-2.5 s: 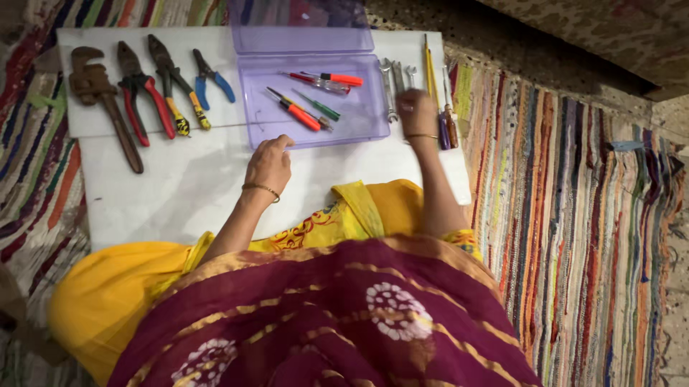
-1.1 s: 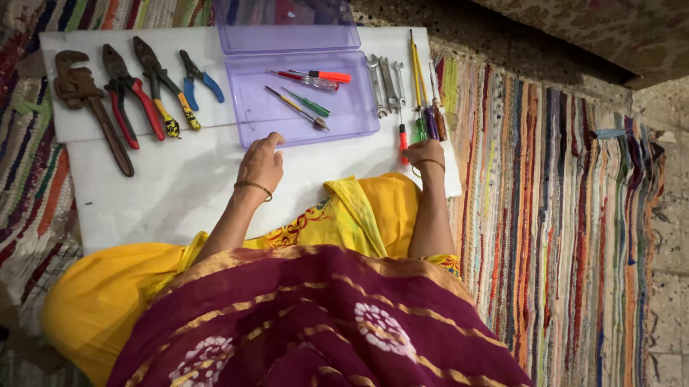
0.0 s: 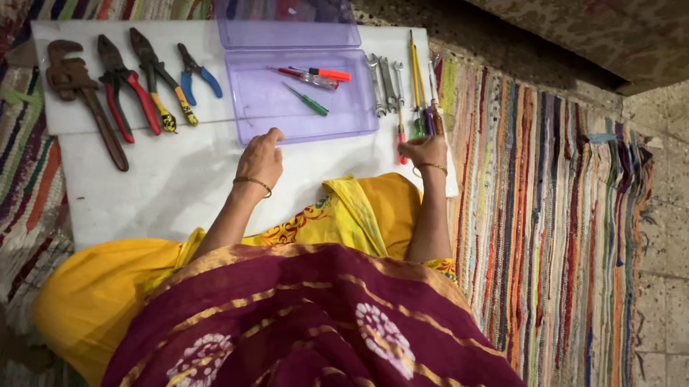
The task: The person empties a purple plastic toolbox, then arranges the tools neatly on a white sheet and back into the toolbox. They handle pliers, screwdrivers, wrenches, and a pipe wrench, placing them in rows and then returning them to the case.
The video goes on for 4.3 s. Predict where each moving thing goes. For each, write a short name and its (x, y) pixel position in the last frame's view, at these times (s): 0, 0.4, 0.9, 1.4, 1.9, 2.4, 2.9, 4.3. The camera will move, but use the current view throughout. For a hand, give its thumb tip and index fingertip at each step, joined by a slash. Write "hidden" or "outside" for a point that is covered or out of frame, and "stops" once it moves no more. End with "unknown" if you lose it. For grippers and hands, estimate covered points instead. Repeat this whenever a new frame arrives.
thin screwdriver with dark knob: (376, 130) (395, 137) (396, 145) stops
small green screwdriver: (309, 102) (309, 102) (309, 100) (316, 110) (384, 141) hidden hidden hidden
clear tester screwdriver with red shaft: (309, 77) (309, 77) (309, 77) (309, 77) (309, 77) (309, 77) (307, 82) (413, 143)
slim orange-handled screwdriver: (327, 74) (327, 74) (327, 74) (327, 74) (327, 74) (327, 74) (325, 80) (341, 102)
left hand: (278, 150)/(279, 139) (280, 150)/(281, 140) (283, 152)/(281, 141) (282, 149)/(281, 139) (284, 153)/(283, 142) (283, 152)/(282, 141) (286, 152)/(285, 142) (306, 136)/(310, 131)
right hand: (403, 146)/(409, 146) (397, 164)/(407, 167) (317, 111)/(322, 105) (320, 121)/(328, 115) (384, 155)/(389, 157) (350, 85)/(343, 67) (348, 86)/(335, 73) (376, 115)/(377, 107)

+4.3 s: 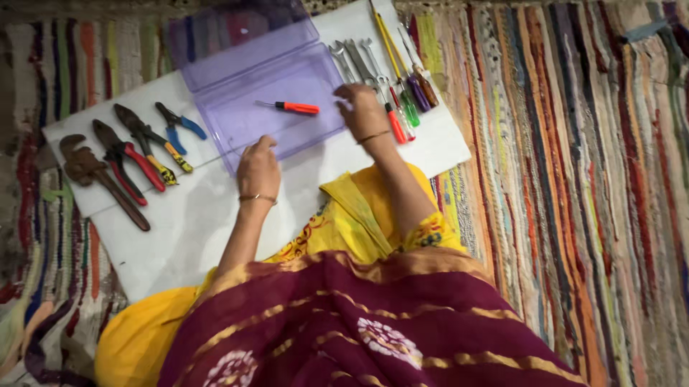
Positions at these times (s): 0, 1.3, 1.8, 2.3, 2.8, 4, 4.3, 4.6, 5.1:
slim orange-handled screwdriver: (294, 108) (270, 161) (412, 121) (428, 142) stops
left hand: (271, 152)/(273, 145) (284, 174)/(277, 167) (306, 174)/(304, 165) (265, 173)/(264, 161) (264, 171)/(254, 172) (254, 162)/(242, 164) (268, 155)/(263, 157) (282, 159)/(277, 161) (182, 171)/(182, 170)
right hand: (340, 105)/(337, 96) (278, 158)/(276, 156) (412, 113)/(419, 108) (427, 143)/(437, 138) (322, 150)/(313, 135) (397, 90)/(391, 80) (423, 106)/(428, 104) (418, 105)/(424, 103) (358, 109)/(353, 95)

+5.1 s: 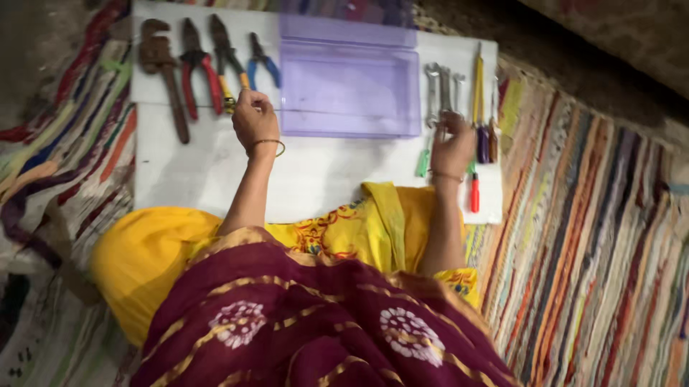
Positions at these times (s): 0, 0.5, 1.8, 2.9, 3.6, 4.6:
rusty pipe wrench: (166, 73) (153, 68) (317, 54) (325, 77) stops
red and black pliers: (197, 65) (197, 65) (197, 65) (197, 65) (205, 48) (361, 80)
left hand: (264, 102)/(265, 101) (173, 112)/(138, 94) (315, 84)/(320, 85) (248, 66)/(256, 59) (217, 61)/(215, 71) (374, 137)/(376, 122)
right hand: (439, 130)/(443, 115) (312, 136)/(305, 120) (320, 55)/(306, 58) (335, 92)/(332, 81) (285, 123)/(279, 113) (380, 96)/(382, 86)

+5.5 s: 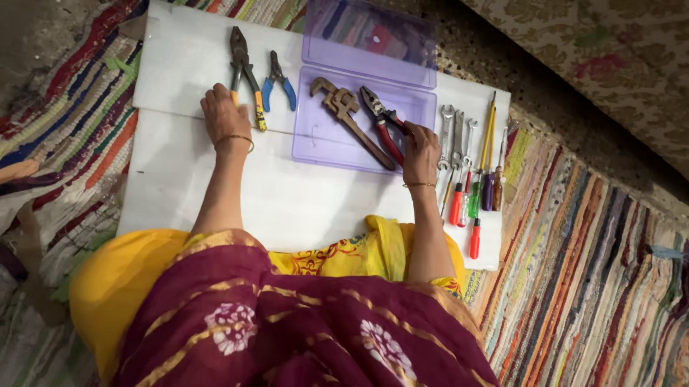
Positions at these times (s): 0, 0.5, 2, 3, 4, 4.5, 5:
yellow-handled pliers: (244, 75) (288, 65) (332, 122) stops
small blue wire cutter: (277, 78) (277, 78) (277, 78) (277, 78) (309, 106) (363, 140) (360, 136)
left hand: (244, 109)/(227, 96) (286, 97)/(280, 90) (349, 171)/(343, 145) (279, 136)/(280, 121) (299, 115)/(293, 114) (343, 162)/(336, 151) (339, 164)/(340, 151)
right hand: (410, 136)/(407, 123) (378, 140)/(372, 127) (363, 134)/(363, 128) (352, 161)/(359, 153) (363, 155)/(358, 148) (373, 170)/(362, 162) (368, 163)/(362, 153)

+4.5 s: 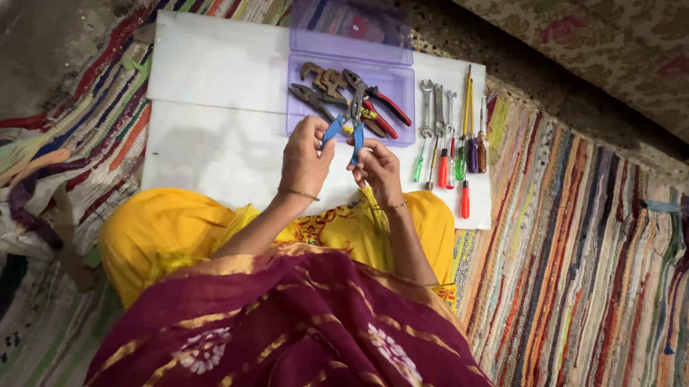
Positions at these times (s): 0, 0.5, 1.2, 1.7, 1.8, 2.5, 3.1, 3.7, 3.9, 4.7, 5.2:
small blue wire cutter: (351, 120) (351, 118) (345, 130) (346, 118) (351, 116) (387, 87) stops
long green screwdriver with yellow shaft: (465, 129) (465, 129) (465, 129) (465, 129) (465, 129) (465, 129) (465, 129) (465, 129) (465, 129) (477, 126) (491, 110)
left hand: (333, 143)/(325, 132) (332, 147)/(332, 135) (328, 143)/(317, 124) (335, 153)/(335, 143) (339, 154)/(340, 141) (332, 149)/(338, 142) (331, 149)/(336, 143) (334, 155)/(339, 149) (337, 158)/(340, 151) (343, 163)/(347, 156) (342, 155)/(344, 149)
right hand: (364, 150)/(354, 143) (362, 145)/(356, 136) (357, 144)/(345, 139) (353, 142)/(360, 126) (365, 133)/(370, 117) (415, 87)/(409, 79) (408, 111)/(406, 100) (411, 118)/(408, 106) (419, 132)/(417, 123) (472, 159)/(476, 163) (484, 138)/(483, 143)

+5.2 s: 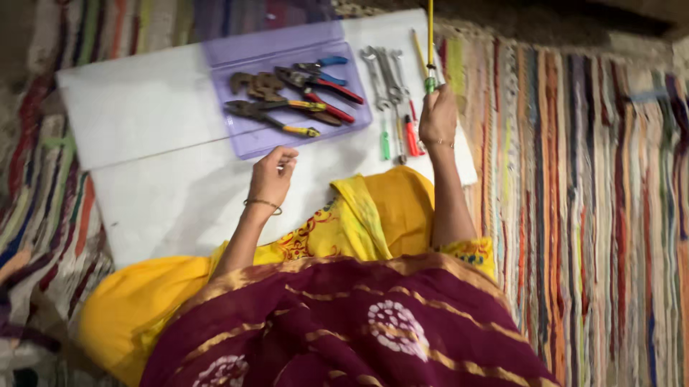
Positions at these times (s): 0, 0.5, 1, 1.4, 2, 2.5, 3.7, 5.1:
long green screwdriver with yellow shaft: (431, 59) (284, 96) (291, 98) stops
purple-handled screwdriver: (420, 56) (420, 56) (420, 56) (420, 56) (435, 101) (435, 99) (294, 133) (294, 133)
brown-handled screwdriver: (444, 99) (444, 99) (444, 99) (444, 99) (444, 99) (444, 99) (444, 99) (310, 92)
left hand: (294, 161)/(294, 153) (277, 158)/(279, 150) (277, 159)/(279, 152) (280, 159)/(282, 152) (282, 161)/(284, 154) (282, 159)/(282, 153) (274, 163)/(276, 157) (274, 167)/(276, 158)
right hand: (433, 90)/(435, 95) (320, 120)/(330, 112) (337, 118)/(339, 106) (346, 113)/(343, 104) (448, 123)/(452, 117) (438, 113)/(444, 105) (346, 121)/(341, 113) (324, 97)/(324, 90)

